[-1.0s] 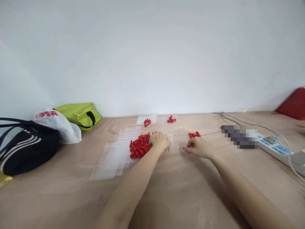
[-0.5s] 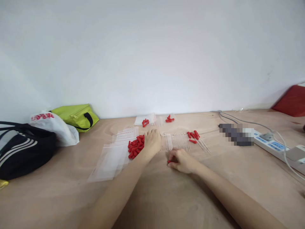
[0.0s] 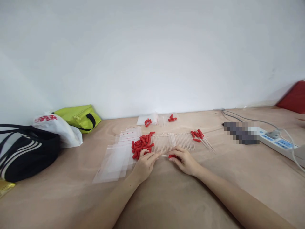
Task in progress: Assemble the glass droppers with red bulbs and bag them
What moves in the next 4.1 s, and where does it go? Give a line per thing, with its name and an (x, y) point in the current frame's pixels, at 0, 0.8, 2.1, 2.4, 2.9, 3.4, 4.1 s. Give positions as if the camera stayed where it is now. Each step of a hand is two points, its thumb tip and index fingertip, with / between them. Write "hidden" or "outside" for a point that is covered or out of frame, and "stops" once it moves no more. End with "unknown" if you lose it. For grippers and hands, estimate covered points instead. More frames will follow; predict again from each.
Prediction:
red rubber bulb: (172, 156) (171, 157) (170, 161) (172, 158) (173, 149) (198, 128) (199, 132)
glass dropper tube: (163, 155) (163, 157) (163, 160) (163, 159) (164, 156) (203, 140) hidden
left hand: (157, 158)/(162, 155) (156, 159)/(163, 157) (157, 162)/(164, 162) (159, 160)/(162, 158) (161, 159)/(160, 168) (163, 163)/(164, 166) (163, 163)/(164, 166)
right hand: (171, 158)/(167, 157) (170, 160)/(167, 160) (167, 164)/(166, 164) (168, 162)/(168, 161) (168, 155)/(169, 153) (196, 133)/(197, 131) (196, 137)/(200, 138)

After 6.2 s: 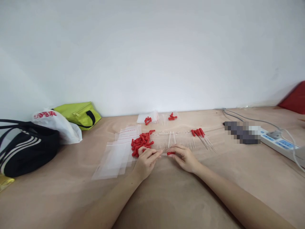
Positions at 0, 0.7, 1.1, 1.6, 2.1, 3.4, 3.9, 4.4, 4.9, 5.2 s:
red rubber bulb: (171, 153) (171, 156) (171, 159) (175, 154) (173, 158) (203, 127) (202, 131) hidden hidden hidden
glass dropper tube: (163, 154) (164, 156) (165, 159) (165, 155) (164, 157) (207, 140) (209, 143) hidden hidden hidden
left hand: (158, 155)/(164, 153) (161, 157)/(165, 155) (162, 159)/(167, 159) (160, 156)/(163, 155) (158, 157)/(162, 160) (163, 158)/(165, 158) (163, 159)/(166, 159) (164, 159)/(165, 160) (167, 144)/(165, 144) (171, 138)/(167, 138)
right hand: (171, 155)/(166, 154) (169, 158)/(166, 158) (169, 163)/(167, 161) (172, 157)/(171, 156) (170, 161)/(169, 160) (199, 130)/(202, 130) (199, 132)/(202, 133) (194, 134)/(196, 136) stops

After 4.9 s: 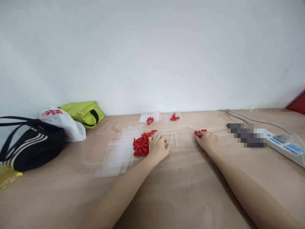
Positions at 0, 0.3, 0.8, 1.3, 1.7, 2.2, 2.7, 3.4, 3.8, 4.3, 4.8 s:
red rubber bulb: (196, 133) (195, 133) (176, 152) (173, 154) (174, 147) (172, 152) (173, 152) (173, 155) (171, 156) (171, 157) (174, 146)
left hand: (169, 144)/(166, 144) (173, 138)/(169, 138) (166, 136)/(165, 137) (159, 154)/(163, 154) (158, 153)/(161, 154) (159, 154)/(163, 153) (158, 154)/(164, 153) (157, 156)/(164, 155) (158, 156)/(164, 157) (159, 157)/(165, 158) (162, 154)/(164, 155)
right hand: (197, 135)/(198, 137) (197, 135)/(196, 138) (183, 151)/(182, 153) (175, 156)/(168, 154) (174, 152)/(178, 152) (171, 155)/(168, 155) (171, 155)/(169, 155) (170, 159)/(170, 159) (169, 159)/(168, 159) (168, 160)/(167, 160) (170, 153)/(170, 148)

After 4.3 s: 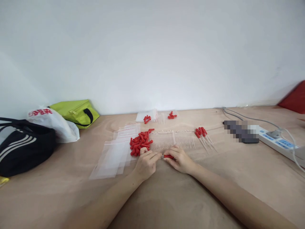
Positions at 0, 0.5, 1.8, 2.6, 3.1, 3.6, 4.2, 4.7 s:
red rubber bulb: (168, 156) (172, 145) (202, 131) hidden hidden hidden hidden hidden
glass dropper tube: (162, 156) (163, 151) (206, 145) hidden hidden hidden hidden hidden
red rubber bulb: hidden hidden hidden hidden (137, 137) (135, 133) (154, 155) (155, 155)
glass dropper tube: hidden hidden hidden hidden hidden (193, 139) (166, 150) (164, 154)
left hand: (157, 157)/(163, 157) (160, 153)/(162, 154) (161, 156)/(162, 158) (161, 156)/(163, 158) (142, 135)/(138, 137) (139, 130)/(137, 132) (157, 157)/(157, 156) (157, 157)/(158, 157)
right hand: (166, 159)/(165, 159) (168, 152)/(168, 147) (198, 135)/(203, 137) (192, 138)/(194, 140) (192, 138)/(194, 140) (192, 136)/(193, 140) (172, 153)/(166, 151) (171, 156)/(165, 155)

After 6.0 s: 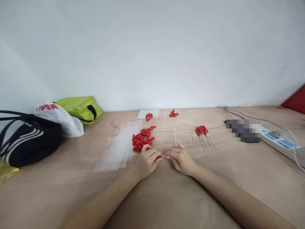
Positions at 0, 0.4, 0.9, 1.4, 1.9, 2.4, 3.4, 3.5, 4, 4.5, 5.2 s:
red rubber bulb: (159, 156) (159, 157) (160, 156) (171, 134) (203, 128) hidden hidden hidden hidden hidden hidden
glass dropper tube: (164, 156) (164, 157) (164, 155) (180, 139) (208, 137) hidden hidden hidden hidden hidden hidden
red rubber bulb: hidden hidden hidden hidden hidden hidden (150, 131) (148, 136) (154, 148) (156, 150) (157, 156)
glass dropper tube: hidden hidden hidden hidden hidden hidden (175, 137) (171, 140) (167, 148) (165, 150) (166, 155)
left hand: (161, 157)/(161, 159) (161, 157)/(162, 160) (159, 156)/(162, 156) (155, 151)/(156, 144) (154, 152)/(156, 146) (154, 152)/(155, 150) (154, 134)/(153, 134) (153, 137)/(151, 136) (158, 150)/(155, 148) (159, 151)/(162, 151) (161, 157)/(164, 157)
right hand: (168, 156)/(166, 158) (166, 157)/(164, 159) (167, 157)/(165, 157) (181, 140)/(181, 142) (204, 133)/(206, 134) (195, 135)/(197, 138) (181, 142)/(175, 137) (178, 146)/(172, 142) (173, 151)/(168, 150) (171, 153)/(166, 151) (171, 155)/(168, 157)

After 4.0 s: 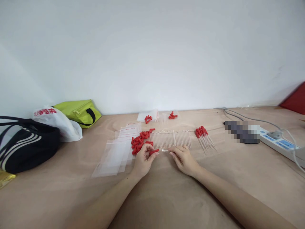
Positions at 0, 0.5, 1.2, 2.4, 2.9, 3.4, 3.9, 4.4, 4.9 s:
red rubber bulb: (154, 151) (156, 153) (157, 160) (163, 147) (202, 130) (203, 130) hidden hidden hidden
glass dropper tube: (166, 151) (165, 153) (166, 158) (172, 146) hidden hidden hidden hidden hidden
glass dropper tube: hidden hidden hidden hidden hidden hidden hidden (190, 137) (187, 127)
left hand: (157, 153)/(154, 151) (159, 154)/(161, 154) (161, 160)/(163, 160) (158, 157)/(158, 147) (155, 154)/(156, 153) (155, 154)/(156, 154) (146, 136)/(146, 136) (155, 130)/(153, 130) (155, 129)/(155, 127)
right hand: (172, 154)/(167, 153) (171, 155)/(165, 154) (171, 158)/(168, 160) (175, 148)/(171, 148) (200, 133)/(205, 131) (199, 135)/(203, 134) (191, 137)/(193, 141) (189, 137)/(191, 141) (188, 131)/(188, 134)

